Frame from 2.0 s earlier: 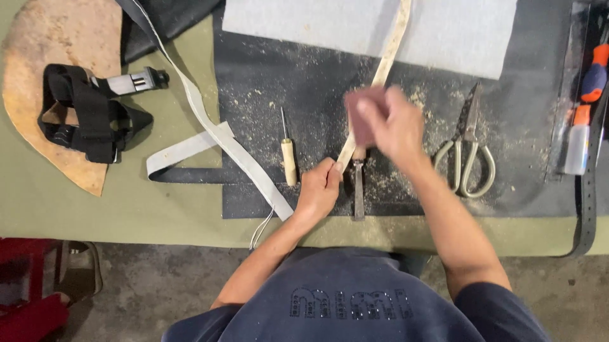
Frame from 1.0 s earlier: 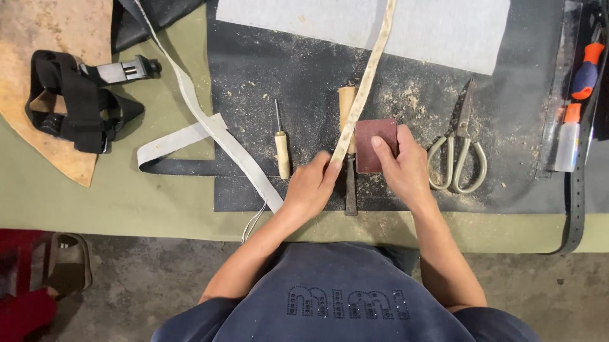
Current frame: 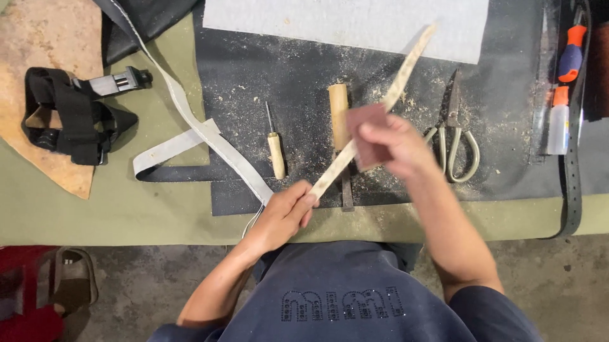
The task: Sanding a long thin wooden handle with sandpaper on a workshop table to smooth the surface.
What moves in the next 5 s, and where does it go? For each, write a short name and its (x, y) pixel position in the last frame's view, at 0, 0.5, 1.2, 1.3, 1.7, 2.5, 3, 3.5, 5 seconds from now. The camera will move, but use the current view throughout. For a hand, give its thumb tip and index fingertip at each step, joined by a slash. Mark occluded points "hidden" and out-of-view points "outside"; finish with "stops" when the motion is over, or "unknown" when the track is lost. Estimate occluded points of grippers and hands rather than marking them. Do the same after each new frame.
long thin pale strip: (366, 133) (341, 146) (374, 163) (370, 168) (380, 124) (387, 115) (350, 148) (364, 160) (349, 149)
reddish-brown sandpaper: (370, 136) (504, 61) (421, 133) (461, 104) (368, 197) (360, 187) (468, 104) (416, 119) (429, 146)
left hand: (312, 196)/(316, 209) (278, 230)/(276, 243) (288, 230)/(289, 246) (282, 233)/(281, 252) (320, 202)/(322, 217) (330, 199)/(332, 215) (290, 221)/(291, 239) (287, 224)/(286, 244) (299, 212)/(306, 223)
right hand: (359, 126)/(356, 122) (505, 47)/(506, 50) (406, 124)/(407, 112) (449, 93)/(449, 87) (356, 205)/(351, 183) (346, 191)/(344, 172) (433, 112)/(442, 117) (403, 112)/(404, 106) (419, 139)/(422, 121)

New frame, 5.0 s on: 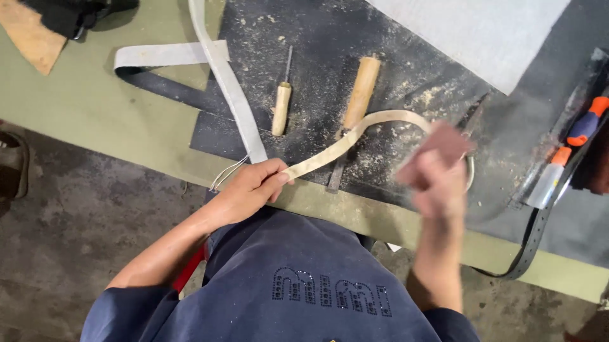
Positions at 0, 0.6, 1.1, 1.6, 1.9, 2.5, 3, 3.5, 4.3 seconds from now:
long thin pale strip: (359, 130) (399, 136) (356, 150) (358, 172) (351, 153) (336, 173) (347, 167) (343, 158) (359, 162)
reddish-brown sandpaper: (435, 157) (339, 176) (464, 117) (423, 150) (420, 168) (361, 176) (399, 154) (466, 148) (469, 149)
left hand: (284, 175)/(287, 189) (310, 180)/(311, 193) (252, 194)/(241, 212) (337, 190)/(337, 198) (323, 172)/(322, 189) (333, 176)/(327, 198) (326, 179)/(323, 196) (312, 176)/(309, 195) (324, 178)/(320, 191)
right hand: (428, 146)/(439, 129) (322, 175)/(326, 158) (455, 108)/(461, 99) (407, 142)/(419, 130) (417, 160)/(426, 141) (335, 173)/(349, 150) (385, 147)/(392, 132) (464, 138)/(473, 135) (472, 138)/(483, 133)

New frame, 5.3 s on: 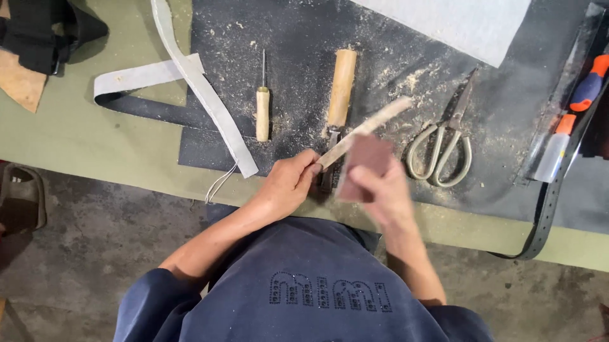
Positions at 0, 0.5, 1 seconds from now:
long thin pale strip: (347, 142) (343, 138) (349, 154)
reddish-brown sandpaper: (364, 168) (386, 159) (386, 144)
right hand: (344, 172)/(360, 146) (366, 161)/(376, 137) (377, 134)/(388, 119)

